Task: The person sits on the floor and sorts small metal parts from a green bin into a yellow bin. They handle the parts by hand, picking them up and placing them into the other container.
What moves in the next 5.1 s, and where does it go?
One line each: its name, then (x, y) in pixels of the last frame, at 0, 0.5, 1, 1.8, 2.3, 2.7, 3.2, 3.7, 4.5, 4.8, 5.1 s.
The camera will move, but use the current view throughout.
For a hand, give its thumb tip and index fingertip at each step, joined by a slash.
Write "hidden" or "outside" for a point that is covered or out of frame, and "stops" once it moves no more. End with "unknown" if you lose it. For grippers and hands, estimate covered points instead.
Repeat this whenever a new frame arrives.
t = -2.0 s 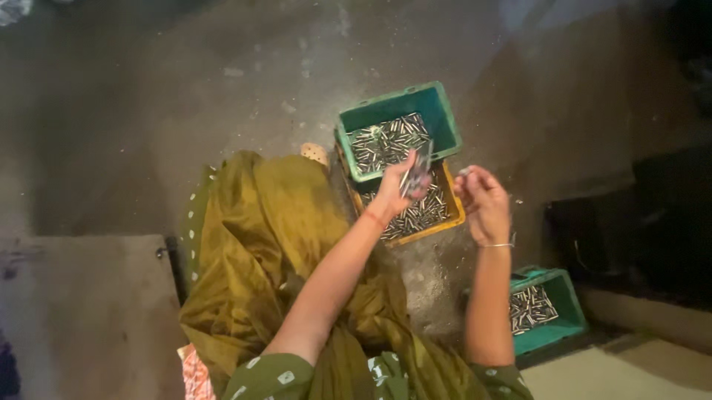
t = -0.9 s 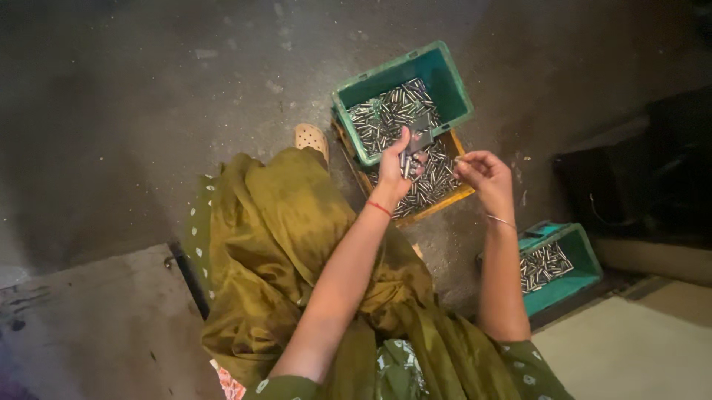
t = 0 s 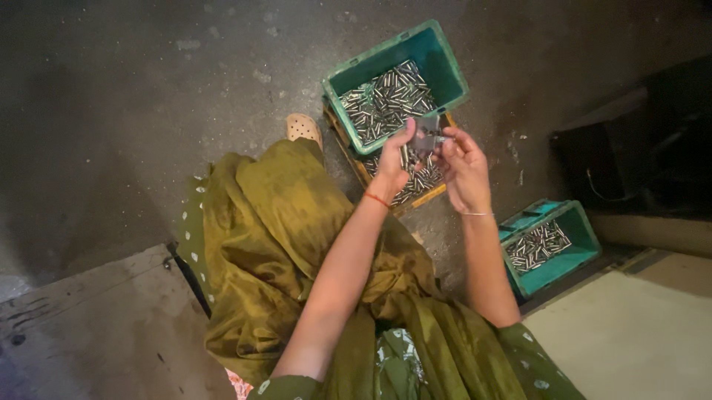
flat grey metal gauge plate: (426, 133) (438, 144) (407, 118) (428, 144) (431, 151) (405, 132) (414, 142) (408, 145) (429, 160) (403, 136) (408, 139)
bunch of steel pins: (406, 159) (413, 164) (405, 146) (412, 166) (409, 169) (400, 160) (398, 169) (401, 171) (414, 179) (402, 165) (403, 167)
steel pin: (443, 138) (449, 152) (470, 155) hidden hidden hidden hidden hidden hidden hidden hidden
steel pin: hidden hidden hidden (441, 148) (439, 157) (480, 162) hidden hidden hidden hidden hidden
steel pin: hidden hidden hidden hidden hidden hidden hidden (417, 165) (438, 166) hidden hidden
left hand: (407, 118)/(417, 132) (424, 127)/(428, 144) (397, 112)/(411, 119) (413, 129)/(429, 134) (418, 131)/(427, 145) (394, 119)/(402, 134) (400, 130)/(407, 139) (395, 130)/(404, 140) (413, 139)/(425, 150) (389, 126)/(404, 134) (392, 130)/(409, 143)
right hand: (446, 144)/(444, 135) (450, 151)/(443, 146) (465, 166)/(475, 145) (453, 150)/(448, 140) (442, 156)/(438, 159) (478, 162)/(470, 168) (410, 178)/(410, 159) (422, 172)/(425, 159) (443, 166)/(438, 158) (439, 175)/(447, 161) (407, 181)/(416, 165)

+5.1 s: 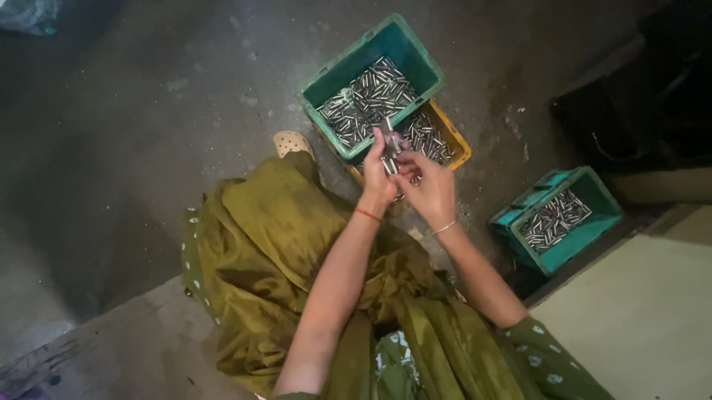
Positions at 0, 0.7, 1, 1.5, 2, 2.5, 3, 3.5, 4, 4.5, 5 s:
flat grey metal gauge plate: (390, 136) (409, 146) (410, 144) (391, 135) (400, 145) (401, 147) (408, 149) (364, 126) (381, 131) (397, 142) (379, 128)
bunch of steel pins: (390, 164) (399, 170) (399, 169) (388, 163) (392, 168) (394, 168) (396, 168) (376, 150) (383, 155) (387, 162) (381, 151)
left hand: (372, 130)/(392, 139) (390, 130)/(406, 136) (390, 130)/(407, 137) (373, 129)/(391, 134) (385, 130)/(400, 135) (388, 130)/(402, 135) (395, 130)/(405, 144) (350, 121)/(367, 128) (365, 119)/(383, 131) (383, 123)/(396, 130) (361, 119)/(376, 125)
right hand: (395, 178)/(400, 161) (426, 152)/(423, 144) (431, 153)/(425, 146) (399, 172)/(403, 161) (421, 146)/(419, 139) (421, 148)/(415, 144) (420, 151)/(414, 146) (400, 160)/(406, 145) (399, 169)/(399, 156) (413, 146)/(411, 139) (410, 157)/(415, 140)

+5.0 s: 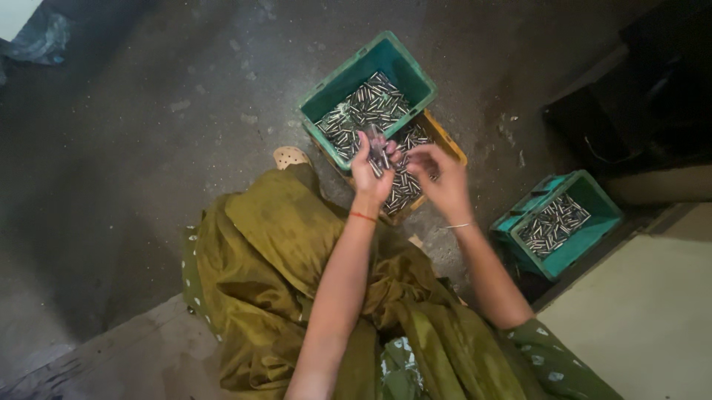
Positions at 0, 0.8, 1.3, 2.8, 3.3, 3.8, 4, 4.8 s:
flat grey metal gauge plate: (376, 141) (394, 154) (398, 153) (378, 150) (395, 155) (383, 146) (384, 149) (393, 151)
bunch of steel pins: (379, 163) (390, 173) (388, 175) (376, 170) (387, 175) (381, 171) (381, 172) (387, 173)
left hand: (359, 133)/(373, 138) (381, 138)/(393, 146) (385, 137)/(393, 140) (364, 133)/(377, 142) (383, 136)/(389, 140) (367, 132)/(382, 140) (369, 134)/(384, 142) (380, 134)/(388, 143)
right hand: (407, 168)/(412, 151) (411, 159)/(406, 153) (412, 162)/(411, 153) (401, 167)/(395, 157) (405, 161)/(403, 152) (393, 170)/(397, 156) (393, 175)/(399, 158) (403, 155)/(399, 149)

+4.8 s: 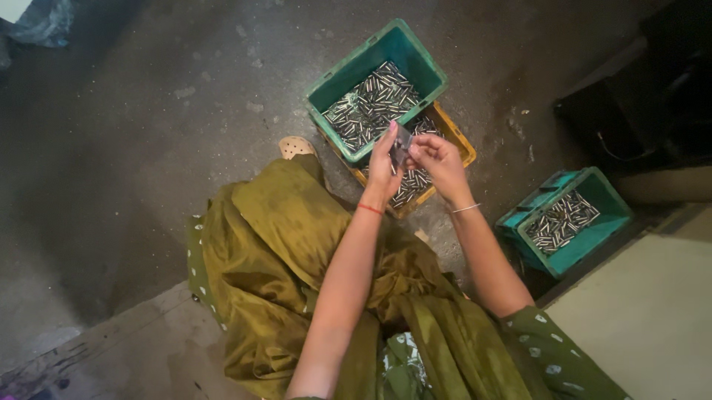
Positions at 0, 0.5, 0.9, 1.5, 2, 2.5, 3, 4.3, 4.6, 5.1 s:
flat grey metal gauge plate: (402, 142) (404, 144) (397, 136) (405, 143) (415, 145) (381, 131) (395, 141) (395, 140) (403, 143) (409, 146)
bunch of steel pins: (395, 164) (397, 166) (393, 163) (400, 162) (405, 165) (388, 148) (395, 155) hidden hidden hidden
steel pin: hidden hidden hidden hidden hidden hidden hidden (406, 138) (411, 148) (419, 152)
left hand: (389, 125)/(397, 134) (387, 124)/(397, 133) (378, 122)/(394, 130) (391, 124)/(403, 133) (405, 124)/(409, 140) (364, 121)/(383, 128) (381, 123)/(407, 130) (379, 123)/(412, 120) (390, 124)/(409, 125) (396, 126)/(413, 124)
right hand: (412, 147)/(408, 141) (425, 152)/(421, 146) (397, 172)/(401, 154) (425, 150)/(417, 146) (424, 147)/(427, 152) (412, 161)/(420, 142) (414, 156)/(406, 147) (413, 153)/(414, 137) (415, 153)/(415, 144) (423, 154)/(426, 146)

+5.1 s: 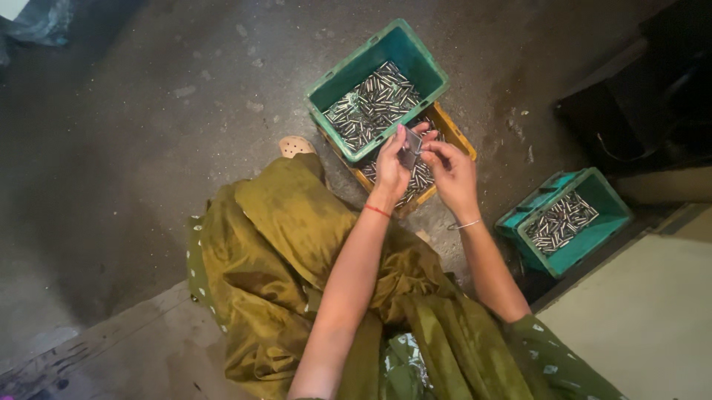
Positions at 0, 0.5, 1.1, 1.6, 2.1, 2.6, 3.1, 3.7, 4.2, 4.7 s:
flat grey metal gauge plate: (411, 147) (395, 136) (400, 137) (415, 148) (405, 141) (407, 143) (416, 146) (401, 138) (410, 143) (397, 127)
steel pin: hidden (441, 143) (442, 141) (424, 145) hidden hidden hidden hidden hidden hidden
steel pin: hidden hidden hidden hidden hidden hidden hidden (419, 144) (421, 143) (438, 147)
left hand: (397, 126)/(415, 125) (376, 118)/(397, 127) (388, 120)/(407, 126) (406, 125)/(429, 127) (392, 118)/(415, 128) (394, 124)/(419, 121) (405, 122)/(427, 125) (388, 121)/(425, 118) (397, 121)/(424, 123) (384, 116)/(404, 115)
right hand: (425, 155)/(427, 147) (439, 149)/(442, 133) (449, 139)/(441, 136) (424, 149)/(420, 143) (422, 150)/(425, 133) (427, 149)/(426, 140) (429, 150)/(429, 142) (421, 152)/(423, 140) (422, 147)/(422, 137) (431, 155)/(436, 140)

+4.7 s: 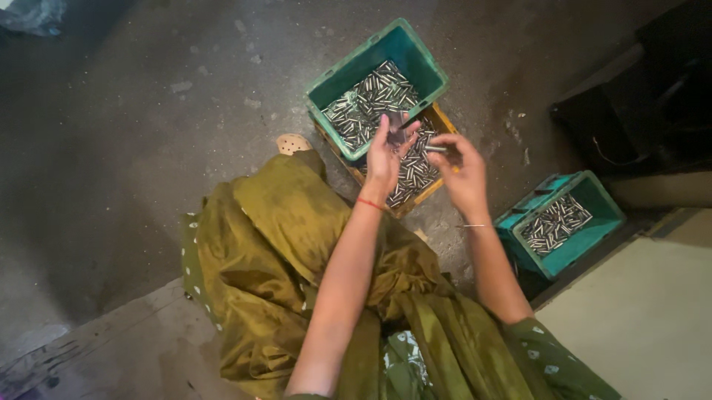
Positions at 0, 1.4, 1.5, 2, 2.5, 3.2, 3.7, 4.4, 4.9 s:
flat grey metal gauge plate: (395, 128) (417, 144) (419, 143) (424, 134) (417, 151) hidden hidden hidden hidden
steel pin: hidden (428, 141) (428, 143) (452, 151) hidden hidden hidden hidden hidden
handful of steel pins: hidden hidden hidden hidden hidden hidden (378, 90) (370, 121) (366, 117)
left hand: (382, 116)/(403, 117) (412, 125)/(424, 126) (413, 124)/(425, 126) (415, 120)/(415, 120) (413, 143)/(414, 149) (447, 161)/(441, 162) (456, 162)/(451, 164) (458, 152)/(453, 155) (461, 158)/(457, 161)
right hand: (429, 157)/(434, 142) (428, 141)/(425, 133) (427, 140)/(424, 134) (456, 151)/(455, 143) (373, 93)/(363, 69) (344, 98)/(389, 56) (360, 93)/(371, 65) (365, 147)/(354, 116) (371, 139)/(354, 119)

